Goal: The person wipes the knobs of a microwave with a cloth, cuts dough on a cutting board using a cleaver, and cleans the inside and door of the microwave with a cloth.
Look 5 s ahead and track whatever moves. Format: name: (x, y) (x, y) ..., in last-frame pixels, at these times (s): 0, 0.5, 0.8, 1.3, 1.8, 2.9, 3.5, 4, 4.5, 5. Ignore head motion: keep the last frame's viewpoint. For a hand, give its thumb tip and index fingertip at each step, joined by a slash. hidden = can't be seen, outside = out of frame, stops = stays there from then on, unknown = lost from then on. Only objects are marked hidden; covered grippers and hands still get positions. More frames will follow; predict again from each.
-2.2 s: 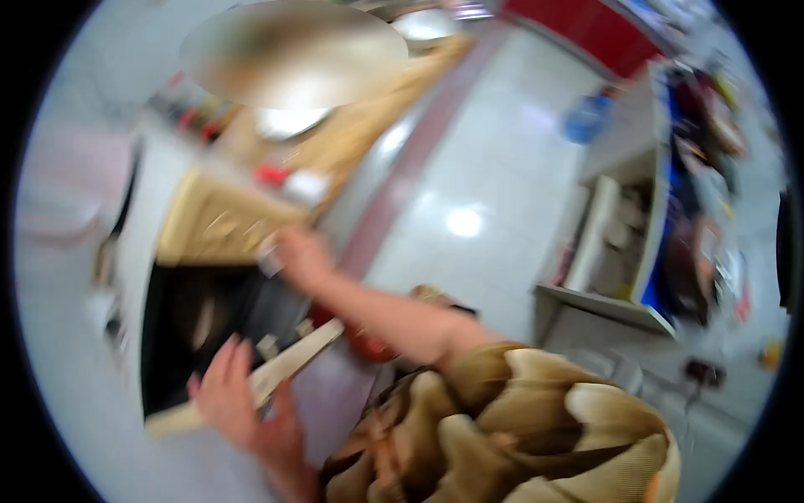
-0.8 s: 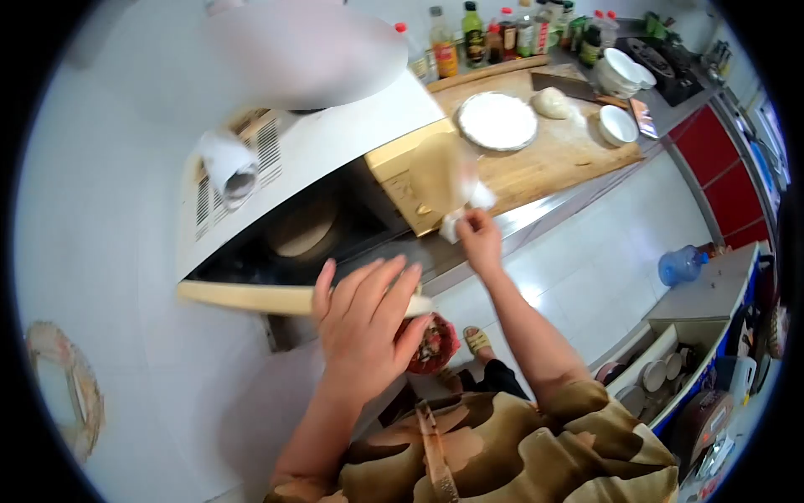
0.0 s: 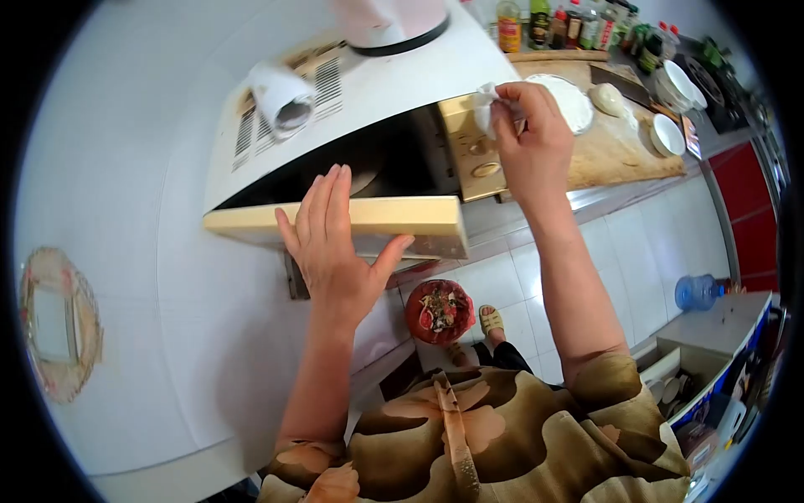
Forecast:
cream-framed microwave door: (358, 228) (340, 232) (338, 230) (331, 226) (293, 237) (297, 246) (282, 257) (326, 236) (287, 260) (314, 237)
crumpled white wiping cloth: (486, 108) (482, 97) (479, 103) (445, 150) (382, 184) (273, 209) (281, 242) (326, 238) (386, 234) (395, 228)
left hand: (393, 238)/(344, 169) (346, 236)/(300, 182) (330, 230)/(288, 182) (321, 210)/(292, 170) (305, 272)/(263, 243) (298, 323)/(263, 298) (226, 258)/(194, 239) (207, 301)/(172, 289) (262, 237)/(223, 211) (228, 326)/(188, 315)
right hand: (493, 106)/(499, 94) (495, 87)/(493, 85) (487, 92)/(487, 89) (470, 137)/(452, 118) (385, 171)/(379, 166) (279, 208)/(278, 205) (293, 250)/(292, 242) (213, 232)/(213, 227) (400, 246)/(379, 233) (224, 228)/(219, 224)

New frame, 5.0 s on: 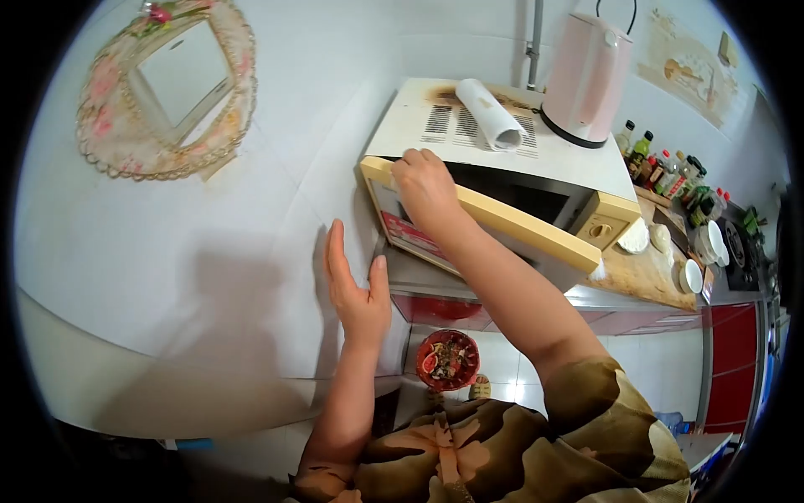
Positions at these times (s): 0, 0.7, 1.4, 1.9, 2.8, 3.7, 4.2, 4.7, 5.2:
cream-framed microwave door: (484, 231) (505, 240) (481, 223) (484, 225) (522, 250) (511, 240) (531, 243) (523, 242) (515, 241)
crumpled white wiping cloth: (578, 248) (585, 247) (533, 220) (495, 203) (641, 232) (619, 191) (609, 188) (598, 184) (617, 187)
left hand: (375, 259)/(338, 223) (481, 222)/(470, 178) (384, 299)/(358, 262) (434, 252)/(416, 211) (524, 242)/(519, 202) (524, 247)/(520, 202) (521, 248)/(527, 199) (518, 253)/(526, 203) (516, 255)/(522, 204)
right hand: (403, 178)/(398, 172) (586, 261)/(585, 248) (392, 169)/(390, 170) (502, 201)/(499, 194) (665, 238)/(652, 219) (627, 197)/(627, 196) (614, 194)/(614, 194) (611, 188)/(612, 189) (619, 189)/(621, 186)

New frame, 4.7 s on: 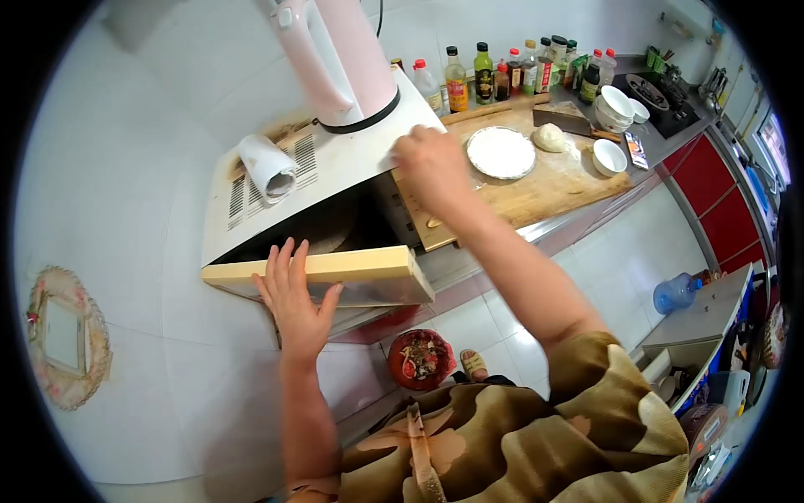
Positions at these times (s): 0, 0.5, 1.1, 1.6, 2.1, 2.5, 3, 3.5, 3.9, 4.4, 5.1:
cream-framed microwave door: (329, 278) (330, 283) (334, 288) (331, 286) (328, 284) (326, 286) (323, 292) (323, 288) (321, 292) (322, 289) (326, 297)
crumpled white wiping cloth: (388, 161) (414, 148) (440, 134) (435, 149) (418, 172) (416, 218) (451, 203) (449, 179) (414, 173) (452, 155) (520, 242)
right hand: (407, 154)/(409, 153) (417, 148)/(419, 142) (437, 130)/(439, 127) (442, 156)/(440, 144) (422, 196)/(420, 189) (417, 228)/(414, 226) (446, 211)/(451, 207) (445, 189)/(447, 184) (419, 193)/(418, 184) (456, 174)/(461, 167) (527, 240)/(529, 241)

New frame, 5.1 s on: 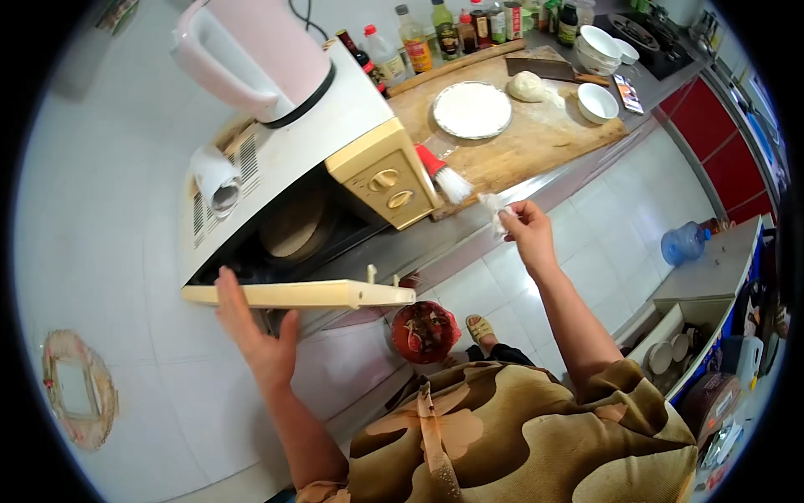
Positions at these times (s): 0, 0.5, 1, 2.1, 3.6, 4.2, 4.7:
crumpled white wiping cloth: (496, 213) (527, 263) (610, 225) (679, 268) (608, 156) (618, 147) (614, 147)
small white bowl: (597, 103) (597, 103) (597, 103) (597, 103) (595, 106) (652, 78) (650, 74)
left hand: (293, 310)/(235, 273) (393, 268)/(453, 223) (562, 177)/(571, 168) (681, 226)/(681, 204) (606, 158)/(599, 147) (615, 148)/(609, 138) (613, 150)/(605, 139)
right hand: (504, 209)/(508, 210) (533, 263)/(536, 264) (614, 221)/(614, 222) (684, 267)/(683, 270) (610, 107)/(604, 109) (659, 90)/(654, 94) (638, 84)/(636, 79)

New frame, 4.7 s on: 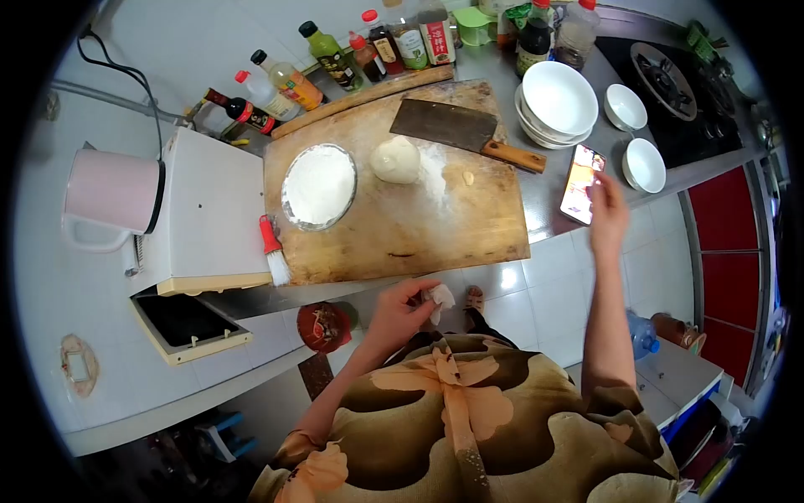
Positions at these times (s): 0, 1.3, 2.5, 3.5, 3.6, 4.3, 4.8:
crumpled white wiping cloth: (440, 299) (391, 316) (378, 325) (373, 318) (374, 317) (372, 317) (355, 316)
wooden-handled cleaver: (455, 127) (446, 147) (432, 198) (422, 194) (424, 194) (405, 203) (396, 213)
ball of dough: (396, 161) (396, 161) (396, 161) (391, 160) (392, 161) (385, 162) (364, 172)
left hand: (433, 304)/(437, 283) (387, 317)/(392, 300) (372, 325)/(378, 310) (368, 319)/(374, 303) (367, 318)/(374, 301) (362, 317)/(370, 300) (349, 316)/(353, 299)
right hand: (594, 188)/(599, 175) (464, 231)/(468, 217) (417, 260)/(423, 258) (404, 258)/(429, 229) (411, 260)/(436, 231) (394, 263)/(408, 243) (398, 278)/(405, 258)

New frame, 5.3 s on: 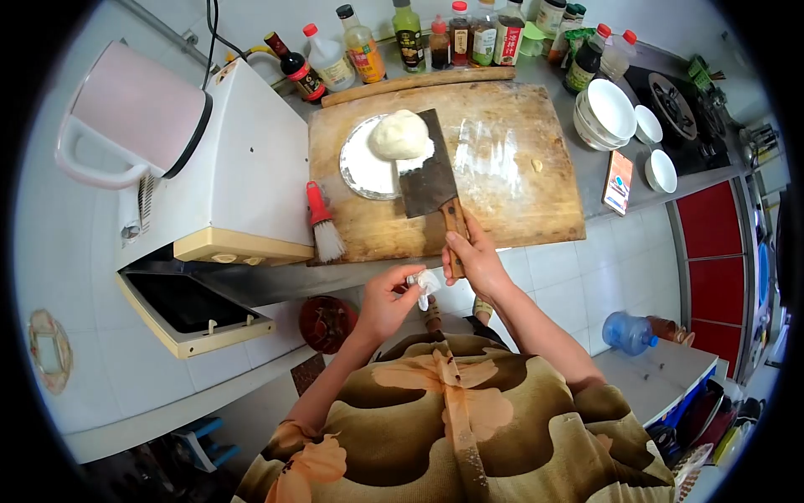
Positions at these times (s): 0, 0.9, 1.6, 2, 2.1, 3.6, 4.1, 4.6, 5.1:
crumpled white wiping cloth: (426, 285) (422, 287) (427, 291) (427, 293) (424, 294) (431, 292) (405, 293) (406, 293) (423, 294)
wooden-handled cleaver: (430, 176) (418, 156) (400, 141) (390, 148) (402, 145) (485, 192) (401, 143) (500, 160) (500, 193)
ball of dough: (398, 136) (377, 143) stops
left hand: (418, 286)/(423, 268) (416, 289)/(420, 272) (418, 294)/(421, 277) (420, 297)/(424, 279) (421, 297)/(425, 280) (424, 297)/(428, 280) (406, 294)/(408, 276) (400, 294)/(402, 276) (412, 294)/(415, 276)
right hand: (448, 233)/(450, 211) (443, 222)/(458, 180) (453, 225)/(456, 176) (458, 224)/(443, 181) (459, 221)/(459, 177) (499, 252)/(504, 233) (448, 209)/(456, 167) (520, 227)/(532, 198) (510, 250)/(521, 231)

